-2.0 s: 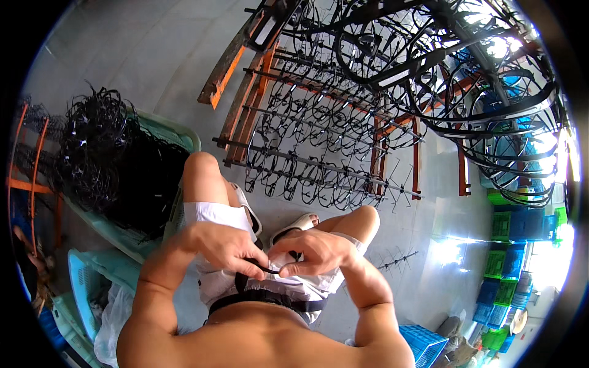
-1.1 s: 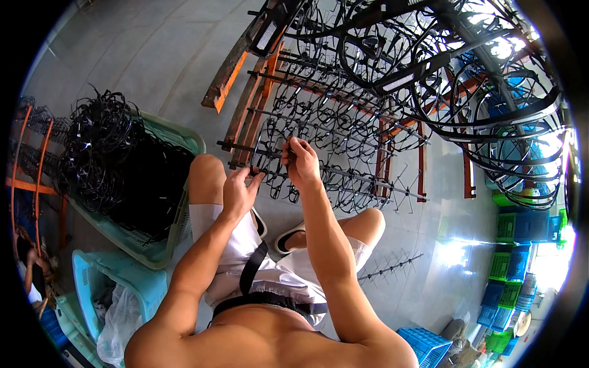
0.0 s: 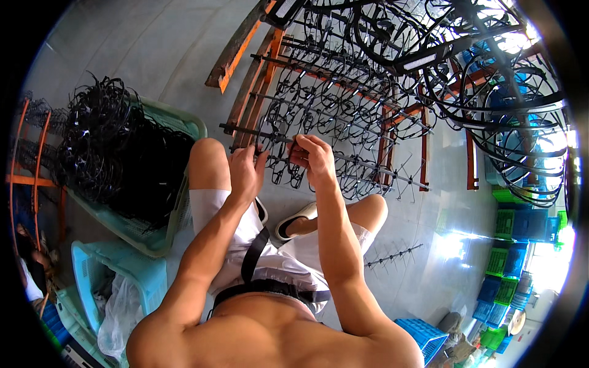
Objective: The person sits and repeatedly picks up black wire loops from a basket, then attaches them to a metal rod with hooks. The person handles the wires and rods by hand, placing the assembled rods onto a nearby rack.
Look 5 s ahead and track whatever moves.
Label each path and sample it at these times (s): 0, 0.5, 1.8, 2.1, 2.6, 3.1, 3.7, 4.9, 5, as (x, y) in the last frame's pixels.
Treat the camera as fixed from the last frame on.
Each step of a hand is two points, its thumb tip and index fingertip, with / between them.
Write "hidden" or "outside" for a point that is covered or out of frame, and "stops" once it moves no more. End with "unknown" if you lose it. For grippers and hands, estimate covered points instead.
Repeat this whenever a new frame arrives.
bunch of black wire loops: hidden hidden (144, 210) (157, 208) (197, 205) (219, 224) (276, 252) (249, 177) (249, 177)
black wire loop: hidden hidden hidden hidden hidden (274, 218) (333, 147) (314, 151) (313, 151)
left hand: (266, 152)/(260, 149) (254, 162)/(245, 149) (172, 239)/(162, 223) (141, 223)/(155, 175) (233, 215)/(228, 195) (252, 225)/(256, 221) (286, 282)/(299, 276) (298, 170)/(288, 163) (298, 169)/(289, 163)
right hand: (300, 136)/(294, 139) (314, 129)/(314, 128) (143, 201)/(146, 199) (171, 216)/(165, 197) (238, 214)/(239, 171) (270, 246)/(265, 215) (344, 138)/(344, 132) (331, 135)/(330, 133) (331, 135)/(329, 133)

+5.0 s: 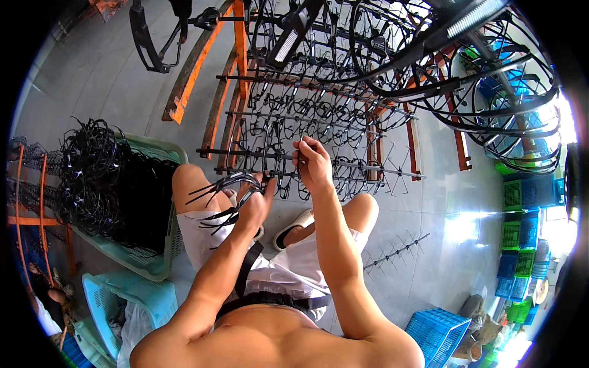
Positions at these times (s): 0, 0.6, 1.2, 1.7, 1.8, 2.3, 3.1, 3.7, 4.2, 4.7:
bunch of black wire loops: (230, 195) (232, 195) (234, 192) (232, 187) (229, 189) (243, 219) (260, 192) (260, 188) stops
left hand: (275, 181)/(266, 176) (276, 182)/(266, 176) (275, 175)/(266, 172) (275, 176)/(265, 169) (271, 180)/(262, 171) (246, 224)/(263, 188) (307, 190)/(296, 177) (304, 187)/(295, 182) (306, 183)/(295, 179) (305, 180)/(297, 181)
right hand: (304, 141)/(303, 139) (306, 142)/(306, 139) (309, 151)/(307, 154) (311, 142)/(308, 143) (311, 149)/(321, 142) (269, 217)/(260, 212) (339, 143)/(338, 141) (338, 147)/(339, 144) (335, 154)/(336, 154) (339, 154)/(338, 156)

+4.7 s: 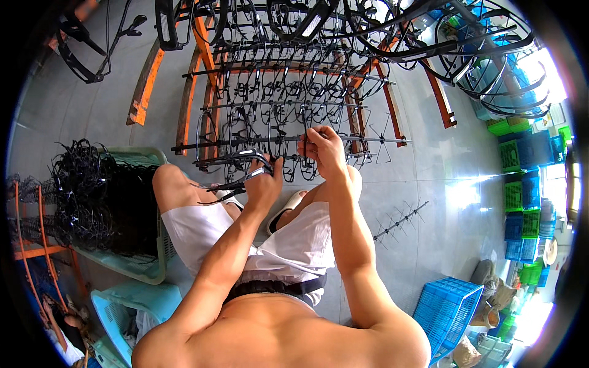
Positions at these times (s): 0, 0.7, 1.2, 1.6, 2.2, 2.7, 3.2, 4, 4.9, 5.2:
bunch of black wire loops: (239, 172) (257, 199) (268, 200) (269, 251) (269, 199) (264, 168) (265, 164) (260, 171) (270, 199) (320, 186)
black wire loop: hidden hidden hidden (287, 222) (332, 137) (320, 143) (321, 143) (328, 142) stops
black wire loop: hidden hidden hidden hidden hidden hidden hidden hidden (404, 156) (341, 212)
left hand: (280, 159)/(272, 162) (253, 191)/(267, 178) (279, 222)/(280, 192) (276, 265)/(284, 249) (306, 222)/(306, 192) (311, 165)/(303, 166) (310, 156)/(303, 161) (303, 162)/(301, 162) (326, 216)/(331, 190) (321, 161)/(336, 173)
right hand: (310, 128)/(311, 130) (272, 199)/(268, 196) (292, 201)/(290, 200) (314, 198)/(310, 197) (346, 120)/(353, 124) (339, 127)/(346, 131) (339, 133)/(346, 138) (348, 135)/(356, 133) (447, 165)/(432, 157) (346, 226)/(335, 227)

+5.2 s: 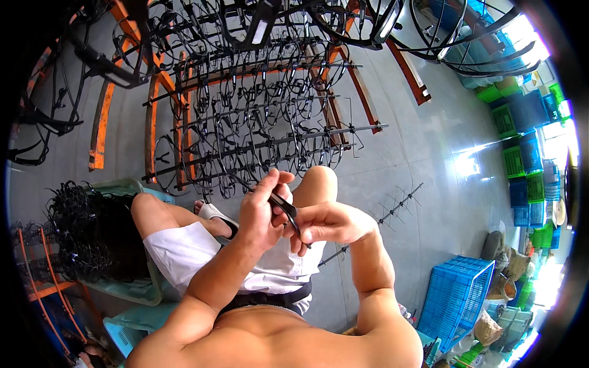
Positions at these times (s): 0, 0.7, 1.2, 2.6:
bunch of black wire loops: (271, 198) (267, 178) (272, 164) (279, 191)
black wire loop: (294, 224) (318, 135) (313, 141) (312, 141)
left hand: (269, 171)/(288, 181) (309, 166)/(297, 157) (308, 162)/(301, 166) (286, 176)/(287, 160)
right hand: (303, 238)/(294, 239) (324, 111)/(322, 113) (328, 114)/(326, 115) (324, 156)/(332, 143)

